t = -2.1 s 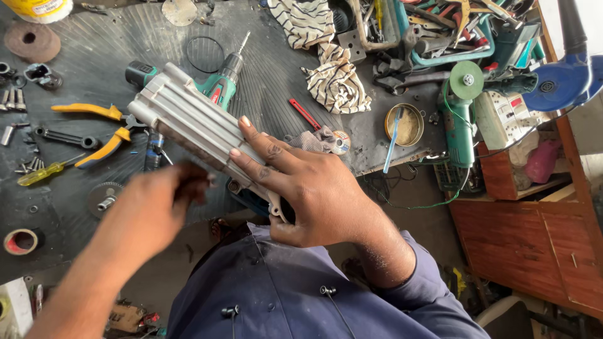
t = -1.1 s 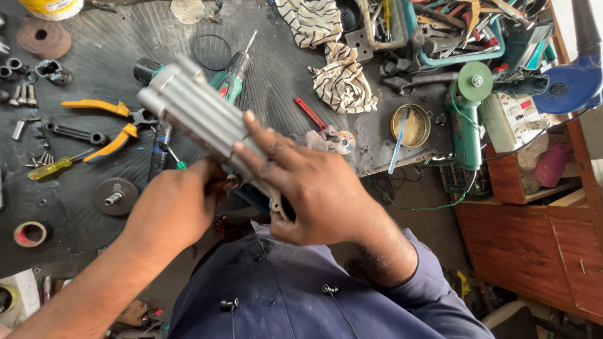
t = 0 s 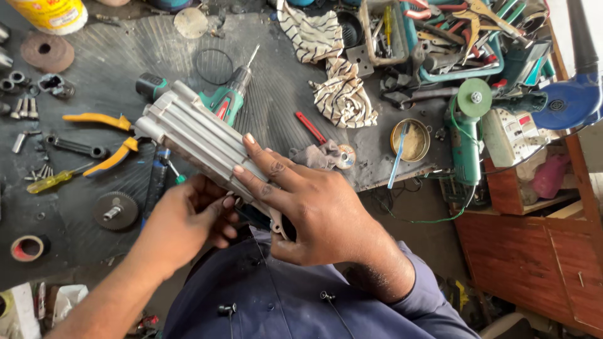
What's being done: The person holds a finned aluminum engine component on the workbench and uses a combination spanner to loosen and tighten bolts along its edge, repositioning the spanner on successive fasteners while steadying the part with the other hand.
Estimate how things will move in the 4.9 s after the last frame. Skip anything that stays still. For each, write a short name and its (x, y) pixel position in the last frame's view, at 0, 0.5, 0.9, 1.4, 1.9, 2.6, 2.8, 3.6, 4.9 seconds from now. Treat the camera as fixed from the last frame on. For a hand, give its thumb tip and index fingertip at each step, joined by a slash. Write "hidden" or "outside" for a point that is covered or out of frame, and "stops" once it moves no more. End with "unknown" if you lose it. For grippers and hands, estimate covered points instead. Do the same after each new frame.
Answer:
steel combination spanner: (222, 209) (229, 250) (228, 219) (226, 218) (214, 199) (221, 210) (223, 214) (224, 197) (224, 248)
left hand: (228, 201)/(229, 199) (229, 212)/(230, 214) (228, 217)/(238, 234) (232, 211)/(244, 230) (208, 211)/(213, 200) (214, 218)/(222, 219) (222, 217)/(230, 218) (219, 204)/(216, 195) (229, 218)/(230, 222)
right hand: (283, 238)/(235, 167) (280, 240)/(236, 169) (278, 241)/(235, 171) (280, 241)/(236, 167) (278, 240)/(237, 167) (270, 237)/(237, 175) (270, 241)/(238, 175) (278, 236)/(243, 170) (273, 232)/(237, 165)

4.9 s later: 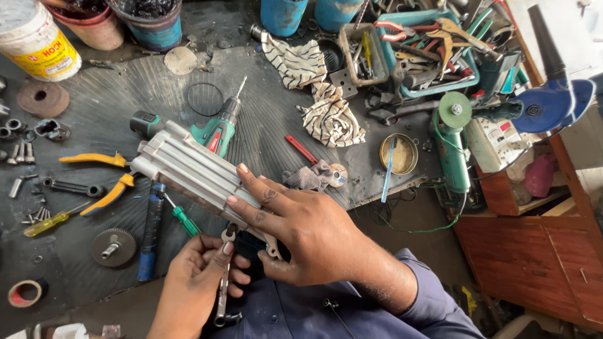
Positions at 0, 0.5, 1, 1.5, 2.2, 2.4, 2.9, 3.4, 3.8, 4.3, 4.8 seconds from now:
steel combination spanner: (224, 276) (219, 243) (224, 227) (216, 247) (223, 235) (228, 234) (228, 225) (220, 237) (225, 239) stops
left hand: (227, 245)/(229, 249) (220, 242)/(219, 250) (218, 233)/(216, 230) (216, 253)/(215, 240) (226, 235)/(220, 248) (230, 231)/(228, 245) (218, 231)/(214, 223) (210, 254)/(218, 225) (224, 250)/(217, 251) (227, 253)/(220, 249) (224, 260)/(223, 248)

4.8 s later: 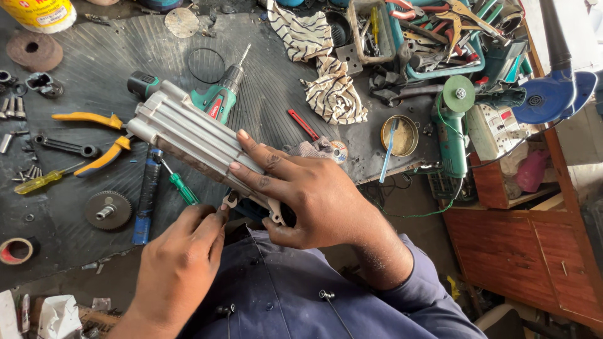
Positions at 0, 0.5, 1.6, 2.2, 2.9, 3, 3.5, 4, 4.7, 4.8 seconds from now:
steel combination spanner: (225, 207) (208, 200) (220, 204) (218, 210) (223, 220) (220, 221) (217, 233) (210, 225) (227, 202) (230, 201)
left hand: (222, 227)/(220, 214) (190, 215)/(222, 199) (212, 214)/(220, 204) (211, 220)/(206, 212) (227, 222)/(226, 217) (222, 225)/(220, 218) (228, 228)/(221, 221) (223, 218)/(218, 211) (213, 219)/(216, 203) (205, 216)/(215, 198)

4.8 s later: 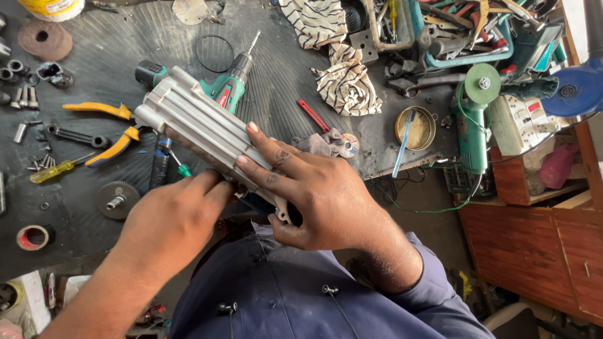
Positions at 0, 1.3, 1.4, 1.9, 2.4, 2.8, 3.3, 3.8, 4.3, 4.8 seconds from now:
finned aluminum engine housing: (212, 135) (209, 140) (209, 140) (209, 141) (210, 139) (208, 141) (207, 142) (205, 143) (206, 148) (214, 138)
steel combination spanner: (236, 194) (229, 201) (231, 201) (231, 209) (233, 217) (228, 205) (228, 215) (224, 216) (232, 194) (220, 213)
left hand: (212, 209)/(222, 191) (226, 220)/(224, 214) (227, 224)/(226, 214) (233, 231)/(229, 213) (236, 221)/(232, 213) (222, 217)/(223, 216) (226, 220)/(226, 216) (223, 218)/(235, 229) (203, 208)/(215, 196) (216, 224)/(224, 205)
right hand: (282, 221)/(238, 159) (282, 226)/(236, 163) (282, 226)/(236, 164) (281, 225)/(234, 162) (283, 223)/(237, 162) (285, 225)/(233, 162) (285, 223)/(239, 160) (283, 223)/(238, 162) (284, 226)/(235, 173) (277, 227)/(237, 163)

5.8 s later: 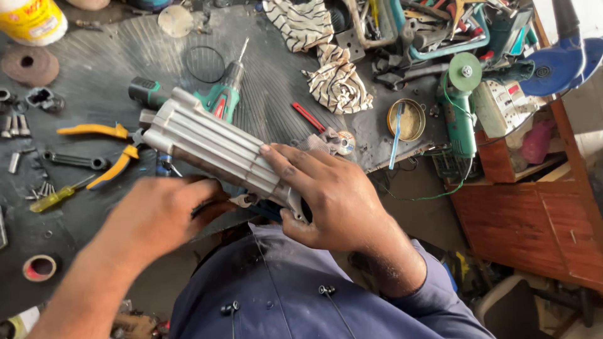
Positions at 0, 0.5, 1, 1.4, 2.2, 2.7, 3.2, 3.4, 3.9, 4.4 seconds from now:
steel combination spanner: (228, 202) (236, 203) (243, 210) (242, 231) (240, 210) (238, 211) (238, 217) (235, 214) (241, 201) (205, 209)
left hand: (224, 212)/(213, 198) (223, 234)/(233, 202) (242, 238)/(240, 217) (249, 234)/(256, 229) (243, 207)/(241, 218) (231, 220)/(230, 211) (235, 221)/(232, 227) (232, 217)/(236, 220) (233, 207)/(228, 200) (202, 207)/(208, 199)

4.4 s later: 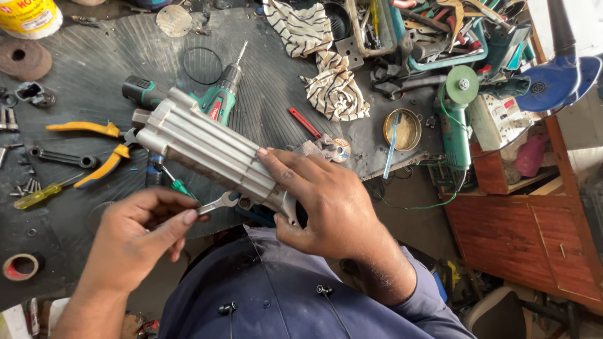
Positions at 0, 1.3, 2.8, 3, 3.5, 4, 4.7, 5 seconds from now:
steel combination spanner: (195, 213) (238, 225) (235, 227) (237, 229) (231, 222) (201, 195) (231, 222) (229, 224)
left hand: (192, 211)/(198, 202) (240, 228)/(252, 234) (232, 235)/(240, 246) (237, 236)/(248, 243) (230, 226)/(232, 239) (204, 208)/(215, 199) (232, 227)/(226, 241) (228, 229)/(228, 232)

